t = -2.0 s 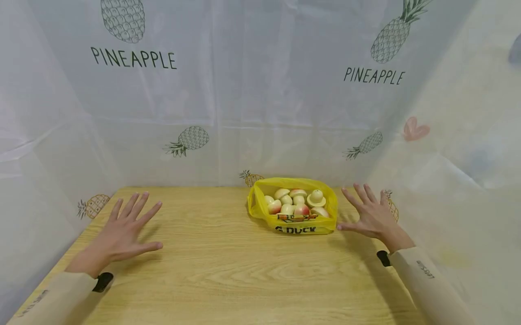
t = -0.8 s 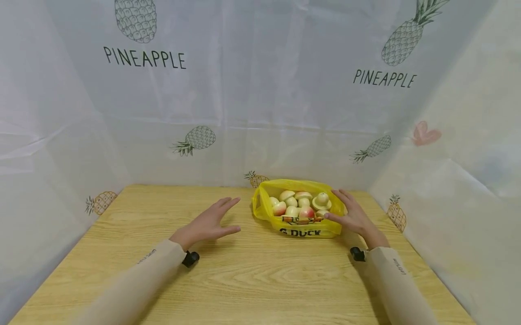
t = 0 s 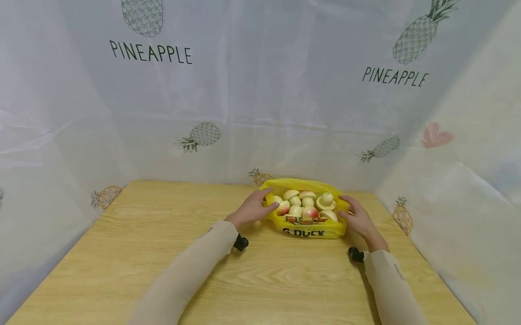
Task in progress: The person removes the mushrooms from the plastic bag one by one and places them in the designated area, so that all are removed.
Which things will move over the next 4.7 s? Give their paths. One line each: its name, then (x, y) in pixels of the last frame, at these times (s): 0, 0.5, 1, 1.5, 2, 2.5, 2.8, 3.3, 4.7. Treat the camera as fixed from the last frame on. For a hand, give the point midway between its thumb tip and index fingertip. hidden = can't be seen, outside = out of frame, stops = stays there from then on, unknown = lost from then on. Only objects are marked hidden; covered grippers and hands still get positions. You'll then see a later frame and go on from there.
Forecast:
yellow plastic bag: (304, 209) (304, 211) (301, 213) (298, 217) (298, 217) (299, 217) (299, 217) hidden (297, 218)
left hand: (278, 198) (275, 200) (272, 205) (266, 210) (269, 209) (276, 206) (283, 212) (283, 214) (281, 218)

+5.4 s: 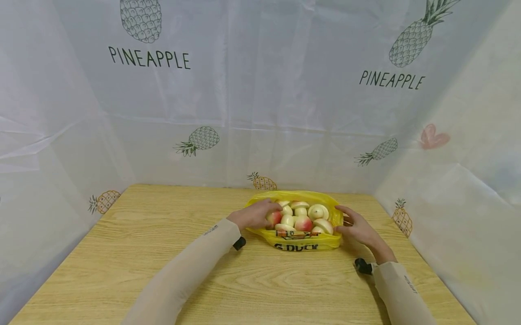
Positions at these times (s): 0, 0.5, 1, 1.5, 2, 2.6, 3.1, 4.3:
cream mushroom with red-tinged cap: (275, 218) (276, 214) (270, 209) (253, 207) (234, 205) (227, 210) (227, 218) (225, 221)
left hand: (279, 221) (282, 216) (277, 212) (259, 207) (240, 205) (231, 210) (232, 218) (226, 225)

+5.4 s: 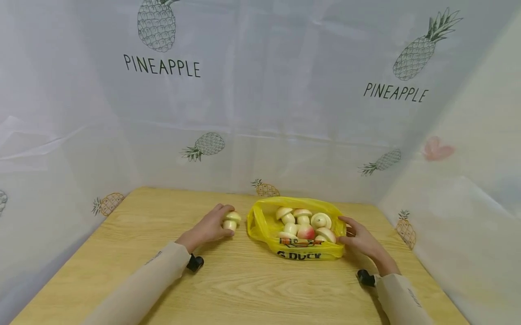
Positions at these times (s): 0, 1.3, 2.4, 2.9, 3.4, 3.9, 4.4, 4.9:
left hand: (235, 223) (234, 220) (258, 222) (281, 228) (293, 226) (297, 230) stops

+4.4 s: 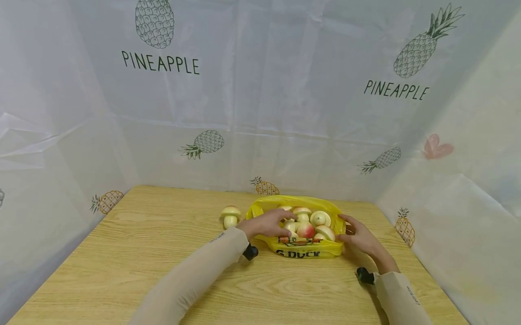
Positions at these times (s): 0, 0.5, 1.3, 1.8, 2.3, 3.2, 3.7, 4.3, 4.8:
cream mushroom with red-tinged cap: (290, 229) (287, 229) (286, 228) (286, 228) (286, 228) (286, 228) (285, 228) (286, 223) (281, 217)
left hand: (297, 229) (296, 231) (290, 230) (288, 230) (289, 226) (290, 229) (290, 230) (291, 223) (284, 218)

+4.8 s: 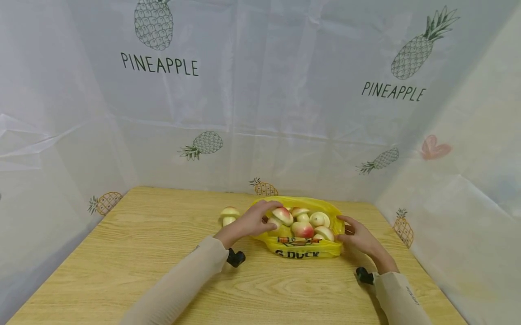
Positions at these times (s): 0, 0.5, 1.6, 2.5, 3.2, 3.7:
cream mushroom with red-tinged cap: (280, 218) (257, 213) (216, 207) (207, 215) stops
left hand: (283, 218) (259, 215) (217, 206) (207, 213) stops

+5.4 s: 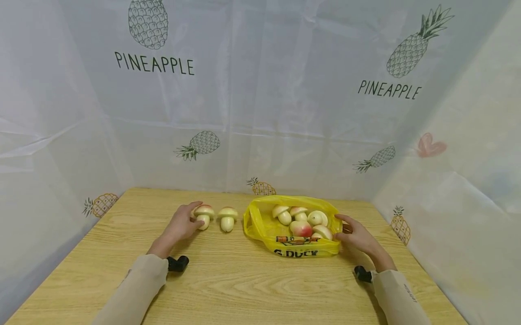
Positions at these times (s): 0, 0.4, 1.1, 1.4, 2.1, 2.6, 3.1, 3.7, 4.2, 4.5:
left hand: (200, 214) (201, 210) (221, 215) (234, 220) (282, 228) (299, 228) (309, 229) (312, 230) (306, 229) (304, 229)

